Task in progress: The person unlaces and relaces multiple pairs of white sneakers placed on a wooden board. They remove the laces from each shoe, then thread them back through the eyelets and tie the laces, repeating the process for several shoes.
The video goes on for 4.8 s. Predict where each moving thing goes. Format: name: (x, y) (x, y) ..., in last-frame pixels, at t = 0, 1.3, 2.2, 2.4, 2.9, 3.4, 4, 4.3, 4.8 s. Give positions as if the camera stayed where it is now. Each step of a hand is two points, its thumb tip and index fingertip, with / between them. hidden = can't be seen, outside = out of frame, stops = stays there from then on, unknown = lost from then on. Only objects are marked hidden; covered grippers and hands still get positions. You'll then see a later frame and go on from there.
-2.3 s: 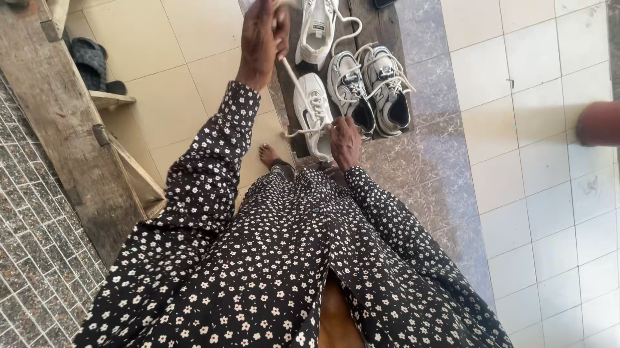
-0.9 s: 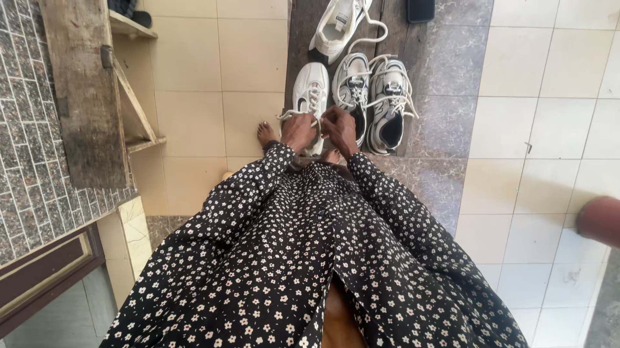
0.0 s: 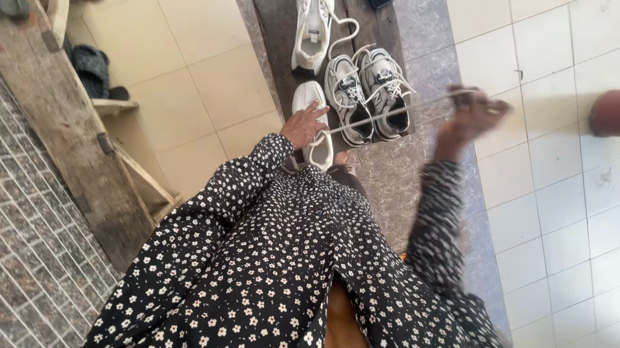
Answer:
white sneaker with black swoosh: (312, 124) (323, 130) (322, 140) stops
white sneaker with black swoosh: (313, 35) (313, 35) (313, 35) (303, 30) (297, 10) outside (342, 18) (342, 24) (341, 31)
white shoelace: (363, 121) (323, 133) (327, 148) stops
white shoelace: (336, 21) (336, 21) (336, 21) (309, 10) outside outside outside outside outside
left hand: (319, 135)/(324, 132) (302, 138)/(302, 146) (266, 50)/(260, 30) (292, 24)/outside outside outside outside outside outside
right hand: (472, 88)/(491, 96) (340, 143)/(341, 142) (359, 59)/(353, 54) (325, 33)/(329, 11) (361, 27)/(366, 26) outside outside outside outside

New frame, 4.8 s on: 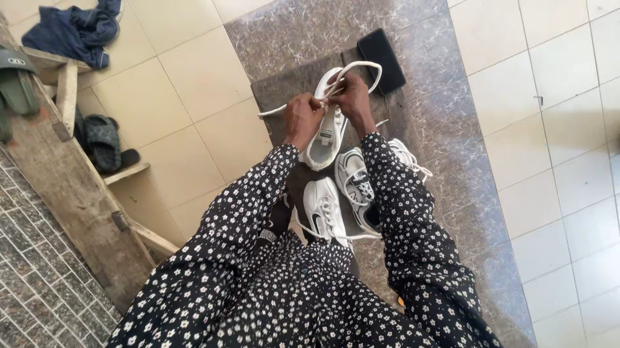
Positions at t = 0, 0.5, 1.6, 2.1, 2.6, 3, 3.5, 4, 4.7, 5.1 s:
white sneaker with black swoosh: (326, 119) (320, 123) (315, 117) (315, 133) (313, 136) (313, 136) (313, 136) (320, 114) stops
white shoelace: (330, 90) (326, 92) (292, 134) (308, 117) (308, 155) (338, 101) (347, 110) (328, 98) (321, 95) (322, 98)
left hand: (325, 106)/(317, 105) (316, 107)/(307, 104) (214, 262)/(212, 258) (285, 106)/(291, 121) (355, 93)/(343, 88) (351, 100)/(348, 99) (341, 79)/(332, 79) (326, 121)/(324, 118) stops
right hand: (329, 98)/(332, 85) (321, 100)/(334, 89) (329, 125)/(341, 116) (324, 149)/(331, 138) (381, 136)/(362, 120) (423, 112)/(381, 111) (364, 134)/(357, 129) (340, 98)/(339, 94) (330, 96)/(329, 89) (327, 101)/(335, 96)

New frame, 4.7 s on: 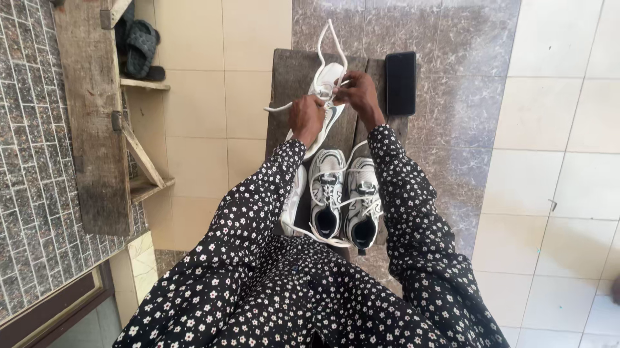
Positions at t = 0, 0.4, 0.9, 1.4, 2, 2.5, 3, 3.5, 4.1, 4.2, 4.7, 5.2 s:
white sneaker with black swoosh: (325, 108) (327, 107) (322, 107) (313, 109) (320, 108) (329, 112) (336, 111) (325, 114) (312, 113) (312, 115) (316, 110) (330, 118)
white shoelace: (328, 85) (327, 88) (321, 90) (309, 143) (313, 121) (326, 98) (329, 103) (318, 104) (309, 108) (309, 111) (314, 104) (332, 107)
left hand: (324, 108)/(323, 104) (325, 107)/(324, 103) (320, 112)/(321, 106) (311, 112)/(306, 106) (308, 109)/(304, 106) (326, 112)/(319, 106) (328, 114)/(322, 107) (316, 111)/(310, 108) (311, 117)/(306, 106) (312, 116)/(308, 104) (310, 112)/(306, 109) (316, 108)/(314, 106)
right hand: (335, 89)/(337, 83) (329, 92)/(339, 92) (323, 119)/(332, 112) (297, 322)/(294, 321) (399, 124)/(404, 118) (333, 100)/(331, 91) (331, 100)/(329, 100) (319, 107)/(316, 105) (314, 107)/(310, 103) (313, 108)/(310, 105) (319, 106)/(319, 106) (326, 124)/(341, 122)

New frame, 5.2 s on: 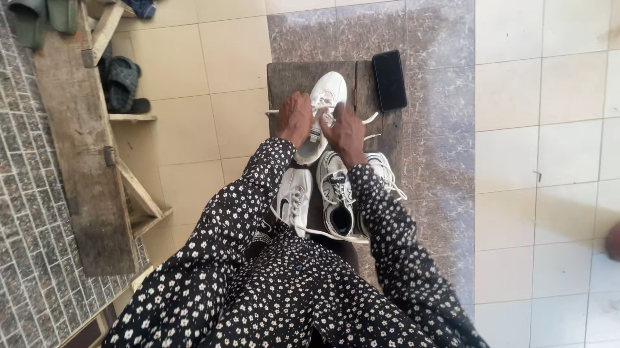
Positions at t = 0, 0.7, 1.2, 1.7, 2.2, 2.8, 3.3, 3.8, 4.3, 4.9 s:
white sneaker with black swoosh: (322, 115) (322, 121) (306, 117) (295, 114) (295, 114) (323, 98) (333, 96) stops
white shoelace: (323, 105) (309, 122) (288, 119) (269, 115) (300, 100) (329, 91) stops
left hand: (306, 108)/(305, 107) (237, 210)/(240, 203) (150, 175)/(150, 169) (154, 128)/(152, 120) (175, 135)/(168, 123) (325, 114)/(319, 110) (329, 115)/(325, 104) stops
right hand: (319, 121)/(333, 118) (332, 127)/(330, 141) (318, 128)/(327, 133) (283, 103)/(288, 102) outside/(432, 3) (340, 81)/(340, 80) (342, 85)/(339, 85) (340, 84)/(337, 85) (342, 85)/(337, 86) (337, 92)/(337, 90)

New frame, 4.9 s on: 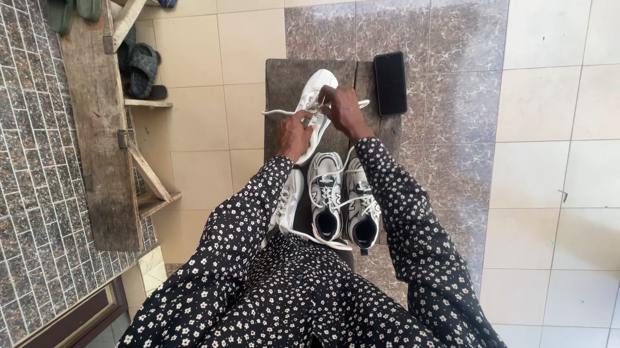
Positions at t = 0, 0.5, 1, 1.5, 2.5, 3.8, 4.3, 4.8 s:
white sneaker with black swoosh: (313, 113) (313, 117) (301, 117) (281, 125) (315, 119) (300, 115) (295, 123) (298, 133)
white shoelace: (316, 105) (322, 105) (305, 131) (258, 170) (313, 114) (305, 111) (279, 132) (269, 139)
left hand: (312, 128)/(310, 117) (312, 131)/(312, 118) (307, 133)/(302, 123) (288, 129)/(282, 123) (302, 124)/(300, 121) (278, 131)/(280, 122) (167, 209)/(172, 201) (170, 195)/(169, 187)
right hand: (322, 106)/(321, 104) (314, 117)/(323, 123) (294, 221)/(299, 222) (270, 310)/(276, 314) (317, 117)/(319, 114) (302, 141)/(308, 146) (314, 136)/(309, 151) (285, 124)/(293, 114)

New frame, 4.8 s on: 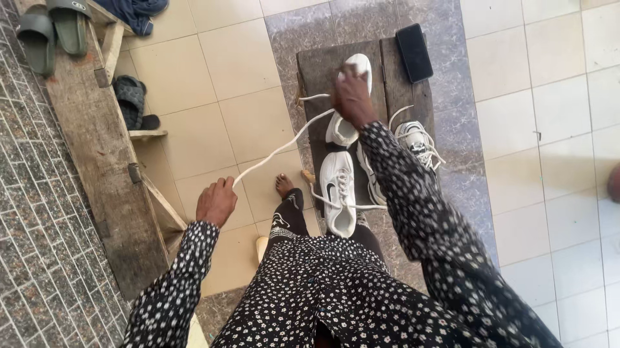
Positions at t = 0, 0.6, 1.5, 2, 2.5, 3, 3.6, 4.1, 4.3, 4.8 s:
white sneaker with black swoosh: (350, 101) (350, 101) (353, 94) (343, 93) (342, 88) (356, 92) (370, 94) (353, 102) (354, 103) (346, 99)
white shoelace: (325, 113) (382, 94) (356, 85) (346, 90) (346, 86) (359, 100) (373, 94) (361, 97) (356, 98) (347, 96)
left hand: (230, 193)/(227, 186) (382, 11)/(377, 9) (362, 114)/(354, 109) (353, 115)/(347, 108) (351, 113)/(347, 104) (360, 116)/(353, 107) (357, 118)/(354, 103) (344, 107)/(339, 107) (344, 110)/(338, 109) (339, 106)/(333, 106)
right hand: (336, 97)/(342, 85) (401, 18)/(389, 32) (362, 84)/(362, 84) (352, 91)/(351, 92) (352, 97)/(349, 91) (372, 165)/(370, 157) (479, 200)/(469, 193) (383, 107)/(378, 103) (356, 113)/(356, 108) (346, 111)/(356, 111)

